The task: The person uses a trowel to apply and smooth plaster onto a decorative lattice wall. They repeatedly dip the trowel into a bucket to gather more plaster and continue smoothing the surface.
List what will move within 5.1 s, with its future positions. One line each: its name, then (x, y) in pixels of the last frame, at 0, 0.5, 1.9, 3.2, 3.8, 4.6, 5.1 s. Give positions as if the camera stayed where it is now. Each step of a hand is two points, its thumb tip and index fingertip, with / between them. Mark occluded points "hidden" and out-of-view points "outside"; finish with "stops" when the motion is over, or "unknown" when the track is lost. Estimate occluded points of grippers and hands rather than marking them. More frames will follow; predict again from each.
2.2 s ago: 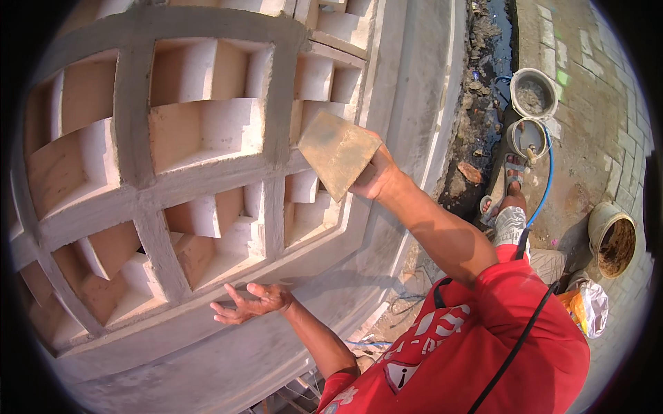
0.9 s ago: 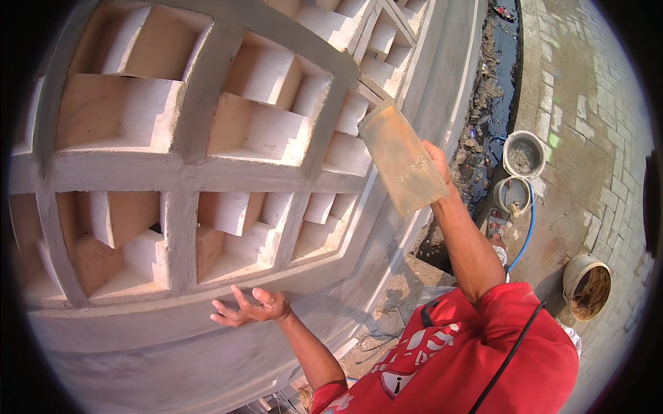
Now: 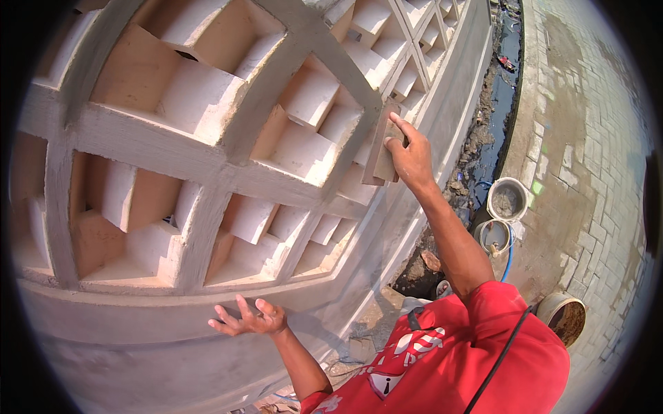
rectangular plastering trowel: (383, 143) (390, 130) (367, 168) (347, 67) (362, 79) outside outside
left hand: (256, 302)/(237, 296) (263, 302)/(246, 295) (269, 296)/(256, 285) (263, 296)/(240, 289) (261, 294)/(235, 292) unknown
right hand: (385, 145)/(387, 122) (391, 129)/(390, 107) (366, 152)/(358, 114) (360, 76)/(332, 43) (372, 84)/(340, 55) outside outside

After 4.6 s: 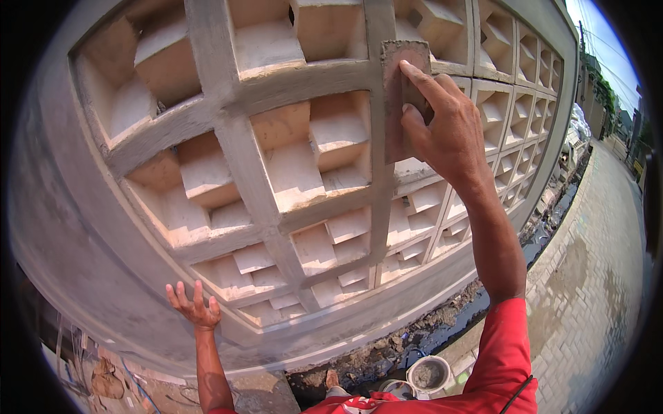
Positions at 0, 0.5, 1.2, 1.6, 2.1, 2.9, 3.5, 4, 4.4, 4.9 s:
rectangular plastering trowel: (406, 100) (414, 133) (408, 122) (407, 112) (408, 128) (403, 117) (399, 169) (312, 124) (346, 112) (410, 52)
right hand: (414, 119)/(410, 74) (419, 148)/(413, 103) (415, 128)/(405, 90) (414, 121)/(403, 83) (413, 136)/(403, 96) (414, 129)/(402, 89) (406, 172)/(400, 131) (311, 129)/(332, 92) (347, 108)/(370, 76) (415, 48)/(408, 14)

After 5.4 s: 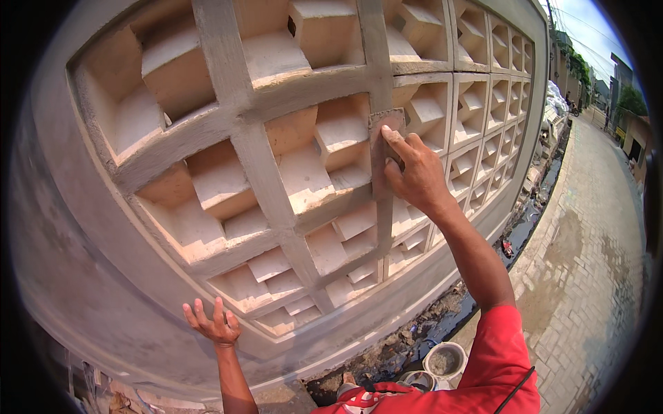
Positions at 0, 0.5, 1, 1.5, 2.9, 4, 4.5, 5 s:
rectangular plastering trowel: (387, 153) (435, 156) (412, 138) (410, 183) (400, 148) (420, 156) (412, 186) (418, 184)
left hand: (225, 313)/(215, 299) (216, 317)/(195, 300) (200, 298)/(163, 282) (206, 292)/(168, 280) (206, 292)/(170, 282) stops
right hand: (393, 165)/(386, 130) (443, 149)/(422, 128) (417, 131)/(392, 114) (415, 171)/(394, 155) (412, 144)/(400, 120) (428, 149)/(410, 127) (419, 177)/(400, 158) (430, 173)/(410, 154)

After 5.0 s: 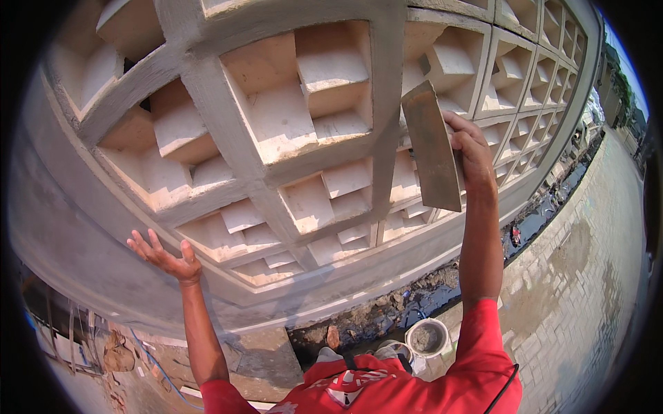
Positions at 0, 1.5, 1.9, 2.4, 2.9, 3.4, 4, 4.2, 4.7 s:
rectangular plastering trowel: (433, 148) (424, 159) (417, 155) (428, 149) (413, 150) (401, 172) (394, 166) (369, 189) (434, 158)
right hand: (450, 138)/(430, 110) (436, 152)/(415, 124) (431, 146)/(409, 120) (444, 140)/(423, 111) (424, 139)/(403, 111) (406, 181)/(418, 144) (395, 175)/(412, 140) (369, 200)/(375, 166) (448, 150)/(436, 118)

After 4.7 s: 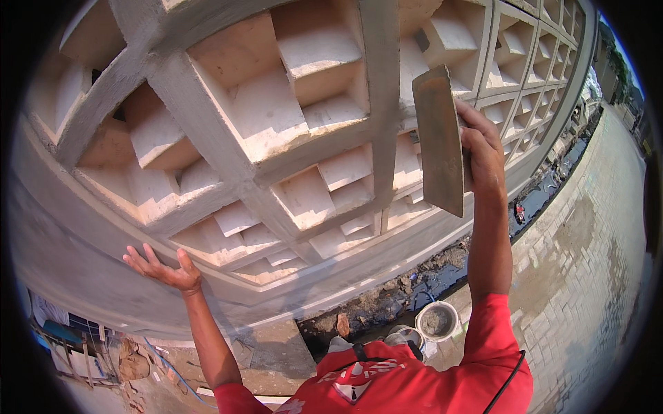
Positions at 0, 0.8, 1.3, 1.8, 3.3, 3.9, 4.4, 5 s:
rectangular plastering trowel: (440, 142) (423, 82) (400, 160) (377, 128) (416, 129) (404, 134) (425, 225) (386, 162)
right hand: (455, 132)/(440, 97) (431, 67)/(410, 35) (408, 164)/(417, 124) (380, 140)/(385, 98) (405, 97)/(377, 89) (401, 98)/(372, 80) (439, 221)/(427, 199) (389, 181)/(389, 143)

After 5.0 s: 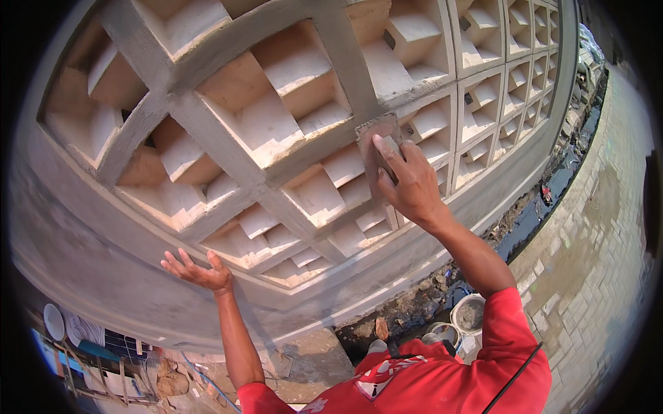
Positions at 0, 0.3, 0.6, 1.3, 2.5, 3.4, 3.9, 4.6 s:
rectangular plastering trowel: (380, 155) (393, 170) (392, 151) (433, 253) (409, 200) (412, 192) (411, 201) (416, 239)
right hand: (387, 173)/(378, 137) (398, 179)/(384, 149) (397, 160)/(382, 129) (442, 253)/(432, 231) (420, 194)/(402, 181) (423, 187)/(405, 173) (422, 193)/(402, 182) (427, 229)/(413, 221)

